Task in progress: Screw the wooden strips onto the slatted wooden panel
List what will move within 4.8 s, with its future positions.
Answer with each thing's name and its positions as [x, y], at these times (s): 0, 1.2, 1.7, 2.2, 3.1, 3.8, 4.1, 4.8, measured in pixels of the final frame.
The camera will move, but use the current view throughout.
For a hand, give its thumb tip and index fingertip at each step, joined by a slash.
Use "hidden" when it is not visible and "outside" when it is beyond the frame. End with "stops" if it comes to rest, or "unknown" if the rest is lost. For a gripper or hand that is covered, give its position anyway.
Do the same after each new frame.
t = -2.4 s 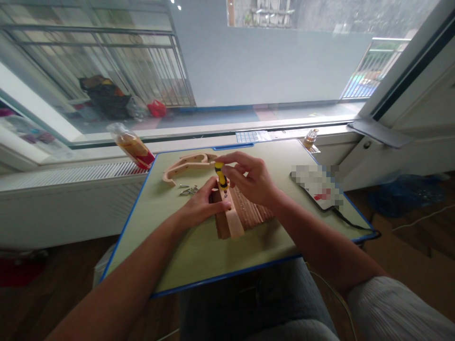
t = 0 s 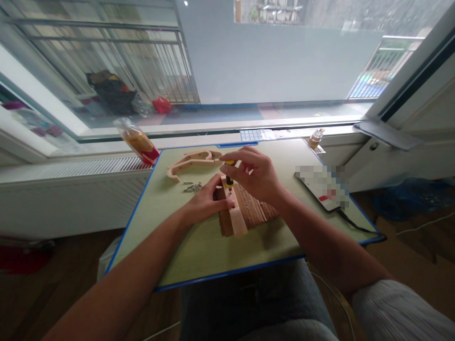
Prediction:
right hand: [226, 169]/[221, 162] [229, 167]/[219, 159] [224, 168]/[225, 157] [227, 166]/[228, 161] [226, 166]/[228, 162] [225, 167]/[224, 156] [222, 171]/[231, 165] [230, 170]/[218, 157]

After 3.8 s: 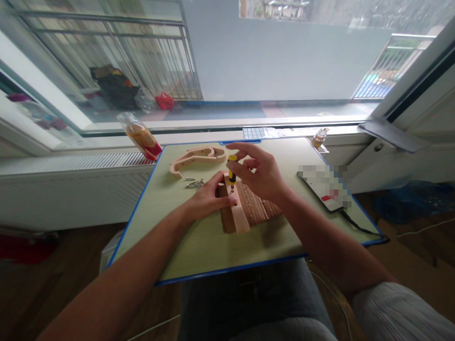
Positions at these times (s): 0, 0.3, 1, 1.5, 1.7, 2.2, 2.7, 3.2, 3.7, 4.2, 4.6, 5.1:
right hand: [229, 164]/[227, 153] [225, 167]/[234, 162] [234, 167]/[221, 153] [226, 169]/[234, 161] [227, 168]/[226, 159] [228, 166]/[234, 159] [231, 166]/[223, 157] [224, 167]/[235, 163] [227, 168]/[232, 162] [225, 168]/[220, 159] [228, 165]/[225, 157] [224, 168]/[232, 162]

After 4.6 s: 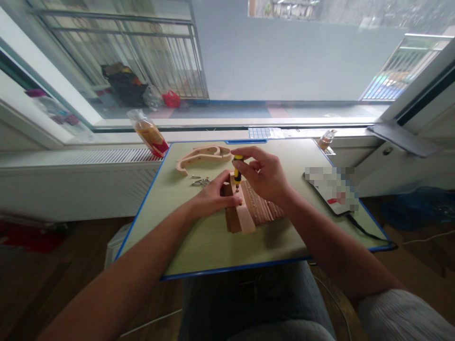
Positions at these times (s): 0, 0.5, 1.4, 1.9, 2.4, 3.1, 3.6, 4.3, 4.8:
small metal screw: [237, 190] [237, 191] [237, 188] [236, 176] [232, 174] [232, 179] [231, 176] stops
right hand: [235, 164]/[232, 155] [231, 167]/[239, 161] [232, 169]/[234, 157] [239, 168]/[238, 160] [239, 170]/[232, 157] [233, 169]/[243, 162] [237, 165]/[228, 155] [232, 172]/[229, 159] [239, 166]/[230, 155]

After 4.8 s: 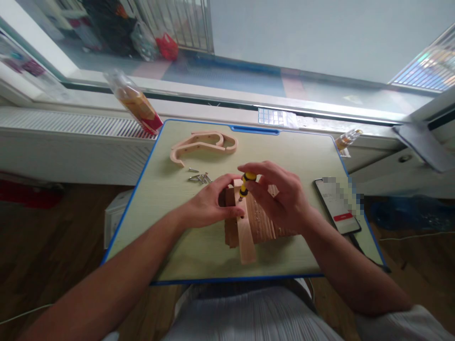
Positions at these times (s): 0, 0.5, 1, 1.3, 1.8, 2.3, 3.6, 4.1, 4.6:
right hand: [250, 187]/[240, 172] [242, 185]/[246, 172] [250, 189]/[238, 171] [244, 187]/[245, 172] [239, 186]/[248, 177] [244, 188]/[237, 175] [239, 191]/[231, 175] [230, 189]/[246, 186] [234, 187]/[247, 182]

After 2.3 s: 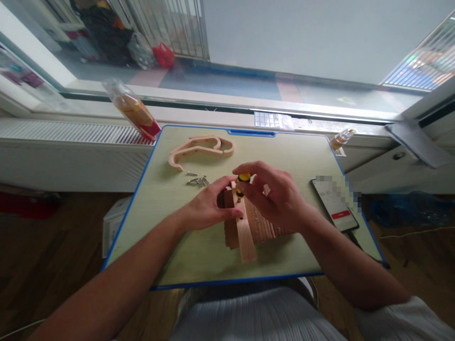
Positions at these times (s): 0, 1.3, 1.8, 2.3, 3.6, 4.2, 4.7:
right hand: [242, 188]/[234, 176] [237, 191]/[228, 177] [228, 190]/[244, 186] [232, 188]/[245, 182] [234, 193]/[234, 175] [236, 190]/[250, 184] [229, 191]/[232, 168]

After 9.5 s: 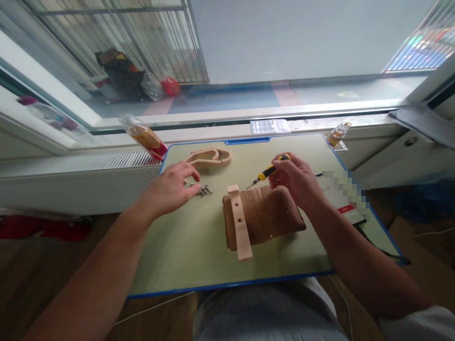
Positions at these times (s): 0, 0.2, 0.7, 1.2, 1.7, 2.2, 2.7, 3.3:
yellow and black screwdriver: [267, 173] [266, 174] [266, 178] [265, 180] [264, 178] [267, 176] [268, 182] [261, 186]
small metal screw: hidden hidden hidden [220, 213] [179, 199] [200, 187] [240, 220] [240, 221]
left hand: [199, 185]/[199, 183] [204, 186]/[202, 186] [208, 191]/[202, 191] [219, 214]/[216, 212] [179, 193]/[175, 194] [200, 188]/[195, 187] [239, 220]/[239, 221] [239, 222]/[243, 220]
right hand: [273, 163]/[274, 164] [271, 163]/[275, 166] [268, 166]/[273, 169] [268, 169]/[268, 171] [265, 169]/[267, 171] [268, 167]/[272, 171] [266, 169]/[271, 176] [257, 173]/[265, 180]

